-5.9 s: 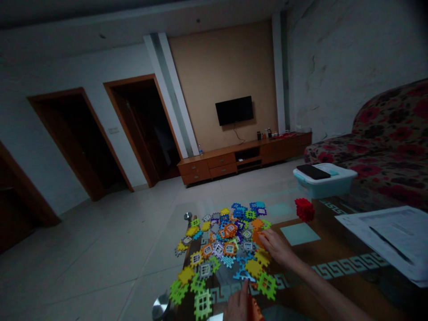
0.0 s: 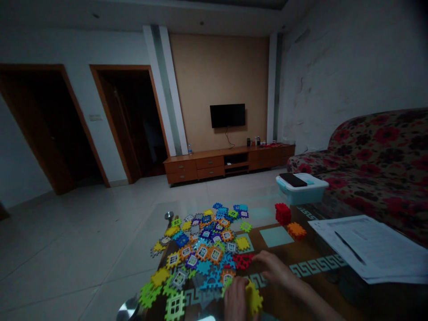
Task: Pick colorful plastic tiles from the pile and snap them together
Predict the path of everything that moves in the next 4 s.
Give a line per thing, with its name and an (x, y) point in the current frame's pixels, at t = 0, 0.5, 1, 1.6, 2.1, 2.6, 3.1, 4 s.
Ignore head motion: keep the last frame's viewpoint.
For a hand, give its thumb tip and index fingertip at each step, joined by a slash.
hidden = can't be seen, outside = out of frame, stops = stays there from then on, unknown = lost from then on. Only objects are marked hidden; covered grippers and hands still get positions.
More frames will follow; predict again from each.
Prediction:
yellow tile: (253, 294) (247, 299) (241, 305) hidden hidden hidden hidden hidden
yellow tile: (242, 243) (240, 243) (242, 275) (243, 305) stops
green window tile: (227, 287) (227, 287) (227, 287) (227, 287) (205, 297) outside outside hidden
light green window tile: (175, 306) (175, 306) (175, 306) (175, 306) (185, 315) outside outside outside
green tile: (149, 294) (149, 294) (149, 294) (149, 294) (149, 294) (152, 301) (155, 308) (151, 303)
right hand: (268, 279)/(249, 264) (247, 250)/(241, 246) (245, 265)/(241, 267) (240, 282)/(233, 281) (213, 308)/(206, 287) outside (187, 296)/(176, 295) (185, 298)/(179, 283)

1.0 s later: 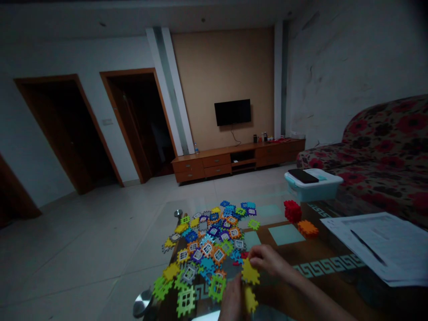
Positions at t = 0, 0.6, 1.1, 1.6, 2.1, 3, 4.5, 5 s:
yellow tile: (250, 272) (252, 301) stops
green window tile: (217, 286) (217, 286) (215, 290) outside outside hidden hidden hidden
light green window tile: (186, 300) (186, 300) (196, 308) (194, 320) outside stops
green tile: (162, 287) (162, 287) (162, 287) (165, 293) (168, 300) (164, 295) (177, 310) (180, 309)
left hand: (244, 316)/(240, 273) (239, 316)/(235, 278) outside/(190, 301) (162, 300)/(164, 284) (165, 317)/(169, 298) outside (164, 314)/(162, 294) outside/(178, 297)
right hand: (253, 262)/(249, 264) (248, 279)/(242, 277) (222, 302)/(215, 282) outside/(190, 319) (197, 289)/(187, 288) (195, 292)/(189, 277) unknown

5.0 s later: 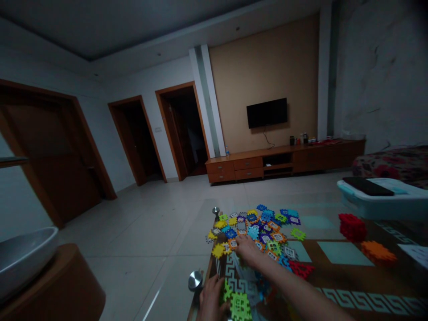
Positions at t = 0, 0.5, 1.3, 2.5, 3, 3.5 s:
yellow tile: (303, 307) (303, 307) (303, 307) (299, 314) (298, 299) (298, 299)
light green window tile: (241, 308) (241, 308) (242, 308) (249, 303) (240, 296) hidden
left hand: (222, 312)/(224, 280) (222, 294)/(217, 273) outside/(242, 293) outside/(246, 288) (235, 315)/(233, 270) (220, 259)/(222, 244)

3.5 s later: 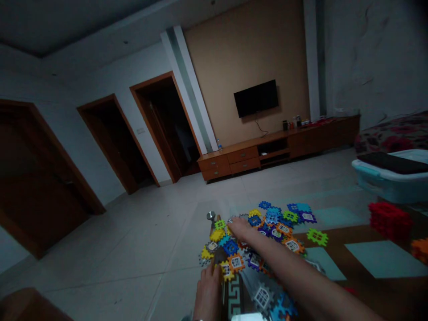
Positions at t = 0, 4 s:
left hand: (217, 292)/(220, 266) (270, 292)/(275, 275)

